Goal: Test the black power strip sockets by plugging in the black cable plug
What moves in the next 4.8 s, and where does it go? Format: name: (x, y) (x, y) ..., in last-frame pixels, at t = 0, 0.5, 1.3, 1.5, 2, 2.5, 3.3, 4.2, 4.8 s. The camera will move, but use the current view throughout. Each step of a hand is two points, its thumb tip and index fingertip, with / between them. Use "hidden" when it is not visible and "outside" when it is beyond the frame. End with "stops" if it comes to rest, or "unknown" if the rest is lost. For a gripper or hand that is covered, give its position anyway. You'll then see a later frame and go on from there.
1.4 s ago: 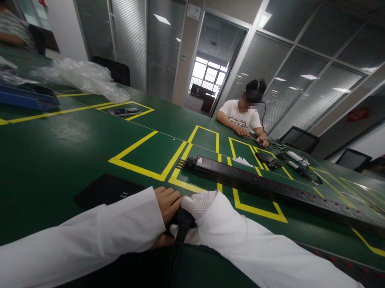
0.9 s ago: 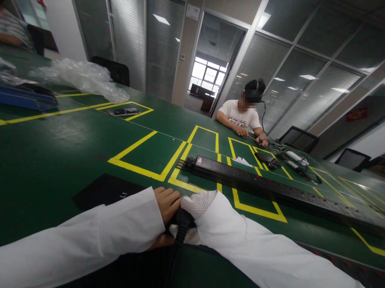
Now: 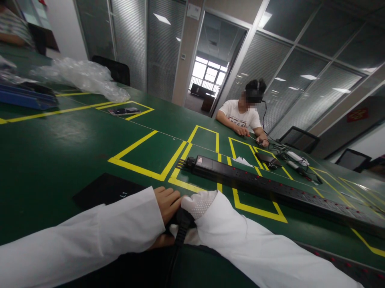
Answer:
right hand: (181, 220)/(184, 204) (182, 220)/(184, 204) (183, 222)/(184, 206) (182, 223)/(184, 207) (183, 221)/(184, 205) (182, 222)/(184, 206) (183, 220)/(184, 204) (183, 220)/(192, 211) (180, 221)/(192, 210)

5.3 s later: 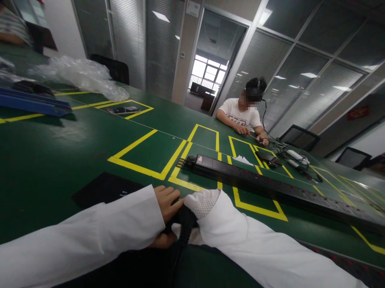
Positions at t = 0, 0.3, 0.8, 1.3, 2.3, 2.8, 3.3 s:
right hand: (186, 214)/(191, 207) (189, 208)/(190, 204) (187, 205)/(190, 203) (186, 206)/(189, 203) (187, 207)/(190, 204) (187, 208)/(190, 204) (179, 219)/(192, 206)

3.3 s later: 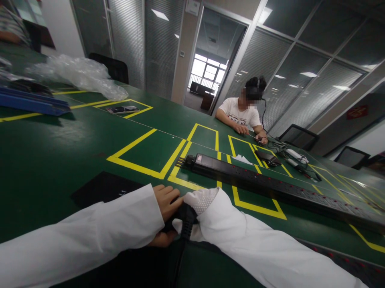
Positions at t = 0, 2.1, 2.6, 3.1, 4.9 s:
black cable plug: (188, 214) (191, 212) (193, 210) (200, 197) (205, 224)
black power strip: (171, 222) (173, 224) (175, 224) (190, 223) (187, 221)
left hand: (177, 204)/(179, 202) (173, 218)/(182, 202) (174, 222)/(186, 198) (172, 226)/(190, 195) (178, 225)/(191, 195)
right hand: (178, 218)/(191, 205) (179, 213)/(190, 201) (176, 214)/(190, 200) (190, 196)/(192, 194) (198, 231)/(205, 213)

